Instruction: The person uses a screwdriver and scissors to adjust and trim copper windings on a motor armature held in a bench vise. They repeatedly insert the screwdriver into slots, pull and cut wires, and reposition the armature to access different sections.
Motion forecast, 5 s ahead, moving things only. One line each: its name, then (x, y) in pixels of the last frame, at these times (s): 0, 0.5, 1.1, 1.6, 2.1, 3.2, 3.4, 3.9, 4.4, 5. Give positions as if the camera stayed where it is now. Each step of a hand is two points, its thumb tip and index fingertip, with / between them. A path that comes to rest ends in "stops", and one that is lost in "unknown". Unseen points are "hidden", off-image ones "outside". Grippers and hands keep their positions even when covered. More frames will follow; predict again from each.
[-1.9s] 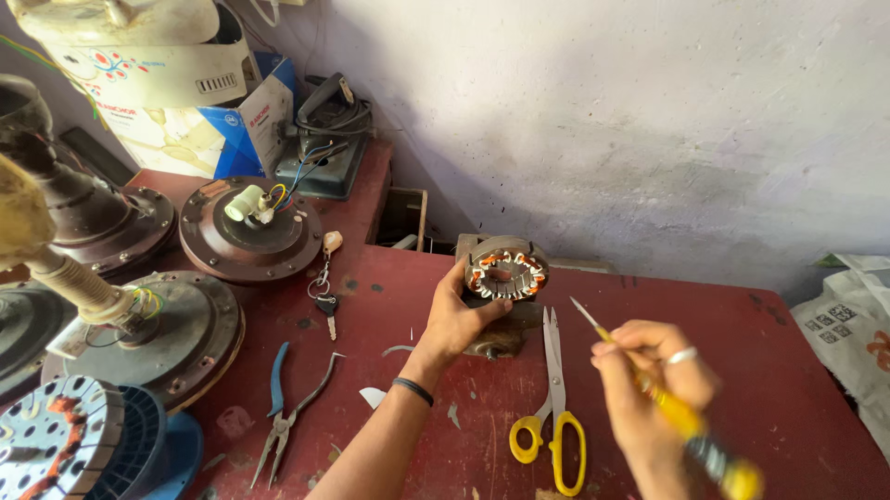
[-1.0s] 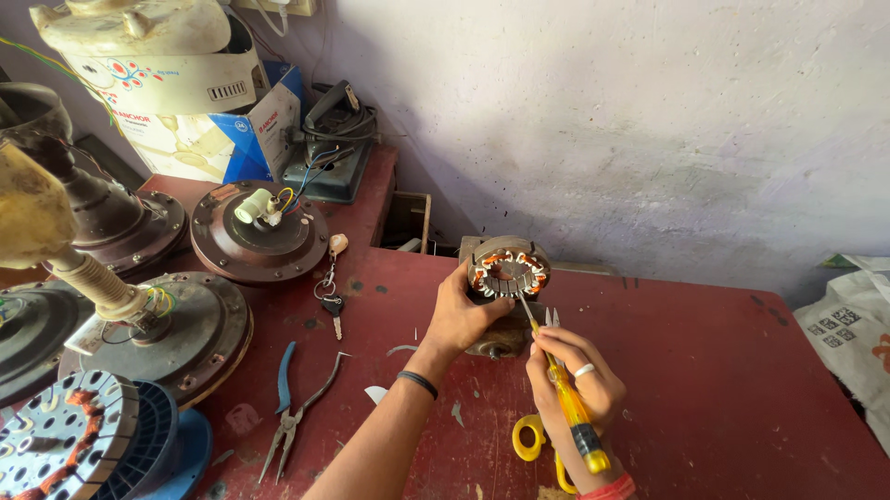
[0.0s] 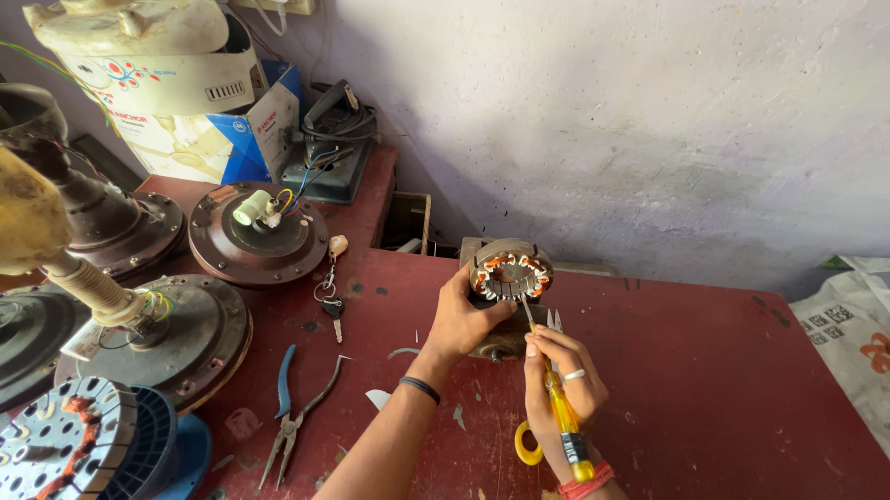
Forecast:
yellow-handled screwdriver: (553, 387) (554, 393) (545, 392) (522, 390) (532, 380) (618, 375) (623, 406) (615, 409) (603, 413) (603, 413)
thin copper wire strand: hidden hidden hidden hidden hidden hidden hidden (484, 419) (468, 453) (510, 326)
left hand: (513, 306)/(502, 274) (511, 306)/(504, 273) (509, 306)/(506, 268) (511, 307)/(507, 272) (510, 307)/(506, 277) (517, 316)/(486, 261) (496, 369)/(455, 311) (492, 487)/(492, 492) outside (466, 309)/(450, 280)
right hand: (533, 345)/(536, 339) (532, 347)/(535, 345) (522, 352)/(523, 344) (507, 344)/(515, 341) (513, 336)/(518, 335) (611, 346)/(611, 344) (600, 372)/(613, 373) (530, 373)/(539, 334) (487, 370)/(482, 353) (510, 337)/(503, 328)

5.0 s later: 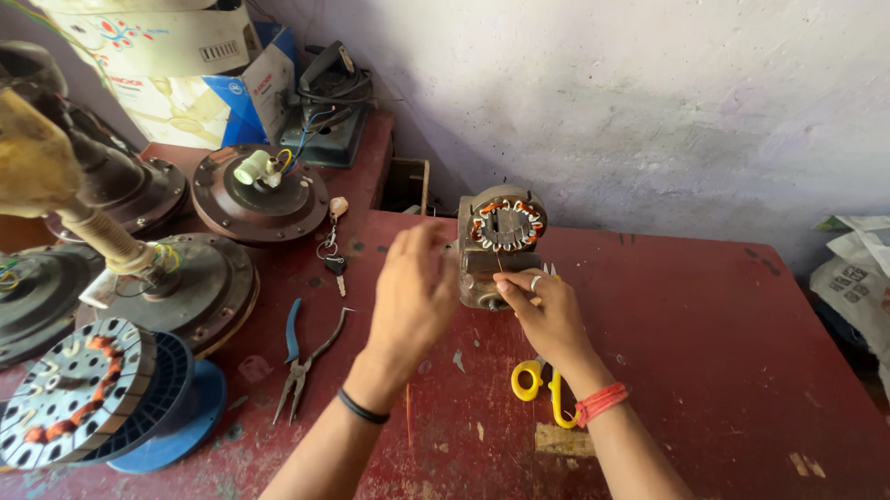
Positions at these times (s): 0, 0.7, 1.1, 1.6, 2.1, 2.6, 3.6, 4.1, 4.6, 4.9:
thin copper wire strand: (502, 272) (444, 362) (437, 357) (439, 361) (464, 363) (464, 359) (464, 355) (466, 357) stops
left hand: (458, 249)/(442, 224) (524, 280)/(514, 297) (524, 302)/(514, 302) (535, 295)/(521, 326) (497, 238)/(502, 268) (495, 244)/(505, 269) (494, 245)/(489, 266) stops
right hand: (501, 282)/(496, 276) (529, 277)/(524, 249) (571, 269)/(575, 244) (517, 282)/(511, 271) (516, 269)/(515, 268) (516, 248)/(520, 239) (514, 241)/(542, 242) (556, 194)/(558, 202) (542, 153)/(505, 220) (532, 203)/(503, 226)

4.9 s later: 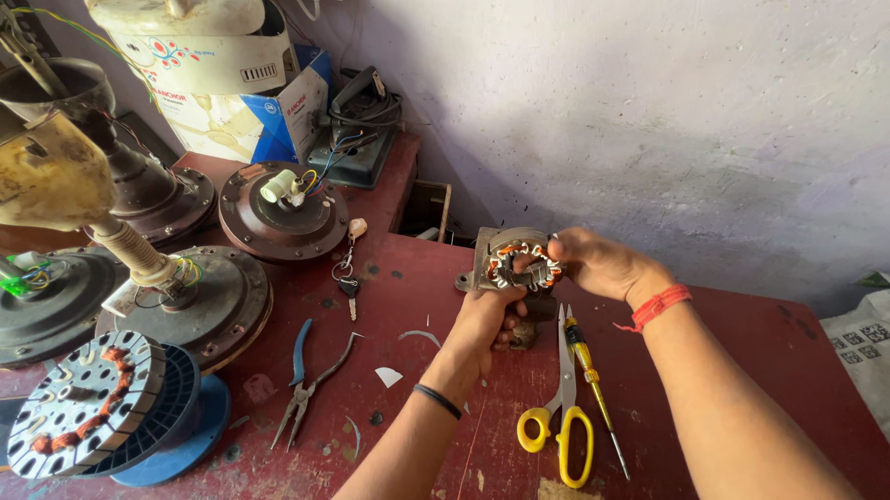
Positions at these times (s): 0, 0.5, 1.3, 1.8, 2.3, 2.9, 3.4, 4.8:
left hand: (520, 284)/(516, 308) (514, 290)/(516, 318) (508, 298)/(515, 331) (502, 313)/(508, 348) (498, 319)/(494, 337) (516, 296)/(511, 253) (512, 293)/(516, 256) (518, 294)/(514, 270)
right hand: (559, 252)/(527, 269) (536, 296)/(526, 269) (530, 300)/(520, 269) (524, 301)/(516, 271) (528, 299)/(516, 274) (525, 296)/(522, 267) (525, 297)/(518, 274) (538, 295)/(534, 281)

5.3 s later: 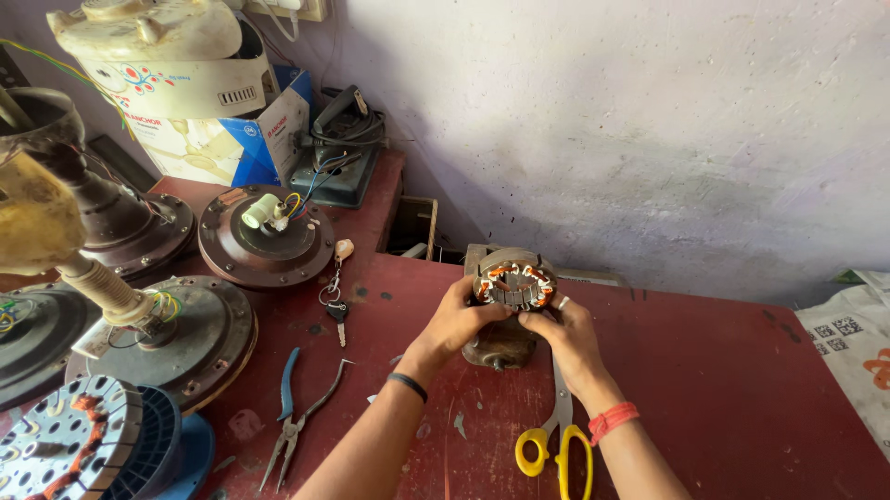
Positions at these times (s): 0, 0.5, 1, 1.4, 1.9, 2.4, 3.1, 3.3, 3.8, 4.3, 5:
yellow-handled screwdriver: (585, 399) (585, 399) (585, 399) (585, 399) (581, 401) (622, 406) (549, 404) (553, 397) (538, 394) (637, 412) (591, 401)
thin copper wire strand: hidden (447, 405) (471, 456) (477, 444) (471, 475) (471, 475) (471, 475) (471, 475) (471, 475) (479, 431) (488, 375)
left hand: (507, 310)/(502, 286) (511, 317)/(510, 291) (513, 318)/(512, 292) (512, 318)/(512, 290) (512, 319)/(511, 291) (511, 317)/(509, 291) (512, 317)/(509, 289) (511, 319)/(510, 292) (510, 317)/(505, 291) (487, 346)/(461, 315) (485, 381)/(483, 394)
right hand: (526, 318)/(523, 302) (469, 354)/(467, 342) (473, 398)/(462, 401) (465, 418)/(459, 417) (575, 404)/(582, 405) (578, 375)/(597, 375) (531, 370)/(545, 380) (533, 367)/(547, 381) (523, 367)/(536, 373) (613, 382)/(627, 382) (508, 325)/(526, 255)

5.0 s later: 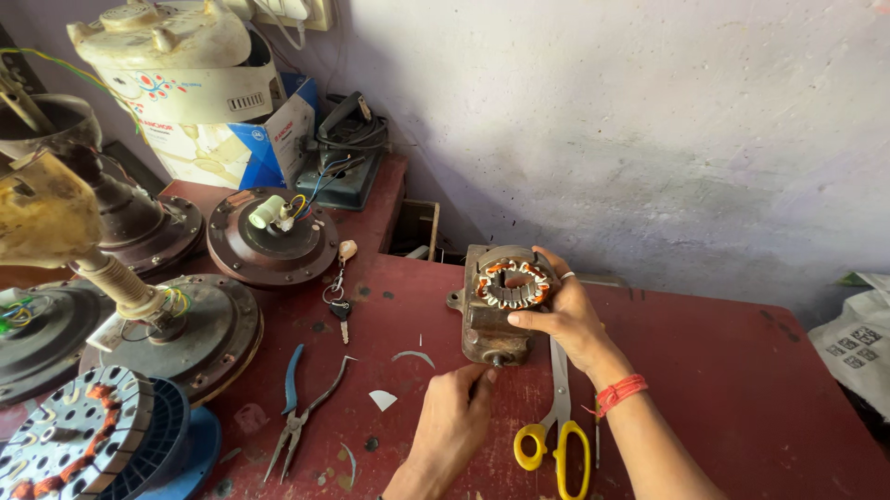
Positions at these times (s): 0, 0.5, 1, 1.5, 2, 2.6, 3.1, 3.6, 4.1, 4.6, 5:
motor stator with copper windings: (515, 282) (516, 282) (518, 281) (517, 284) (518, 281) (514, 291) (504, 301) (507, 288) stops
thin copper wire strand: (494, 364) (497, 381) (481, 427) (471, 454) (457, 490) (497, 352) (489, 340) (492, 341) (490, 350) (501, 319) (500, 300)
left hand: (491, 370)/(489, 383) (495, 393)/(489, 411) (472, 490)/(464, 494) unknown
right hand: (512, 319)/(529, 253) (517, 314)/(524, 267) (517, 312)/(525, 272) (517, 313)/(522, 271) (517, 311)/(527, 283) (508, 320)/(513, 291) (509, 337)/(519, 287) (508, 354)/(496, 325) (508, 354)/(495, 331) (507, 349)/(507, 345) (541, 307)/(552, 295)

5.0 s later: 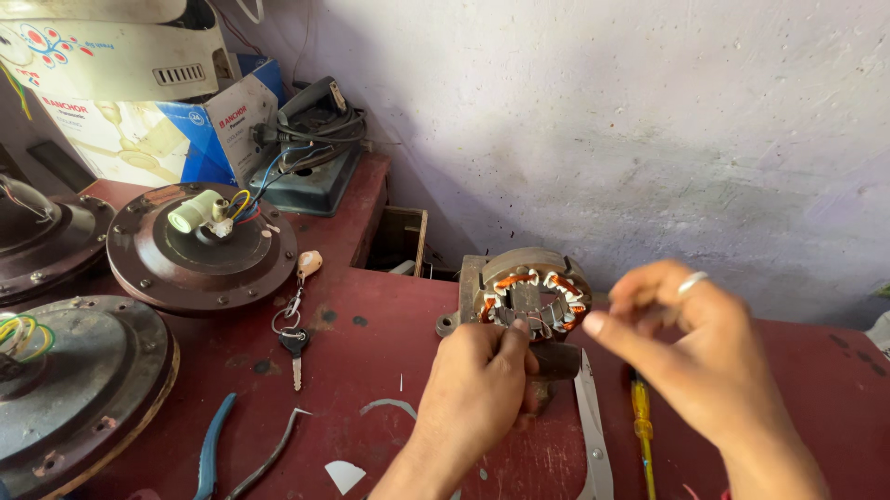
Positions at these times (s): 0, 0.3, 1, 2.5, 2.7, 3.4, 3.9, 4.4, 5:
thin copper wire strand: (535, 319) (548, 315) (560, 324) hidden hidden hidden (514, 355) (512, 359) (518, 365)
left hand: (523, 322)/(529, 380) (518, 310)/(545, 345) (517, 309)/(554, 332) (523, 351)/(520, 406) (521, 351)/(517, 407) (520, 348)/(508, 387) (516, 371)/(503, 399) (515, 384)/(496, 416) (524, 396)/(499, 425)
right hand: (590, 331)/(601, 313) (626, 276)/(556, 291) (634, 287)/(551, 312) (546, 346)/(527, 299) (541, 343)/(524, 299) (541, 356)/(521, 316) (536, 364)/(519, 317) (537, 353)/(519, 314) (537, 351)/(522, 310)

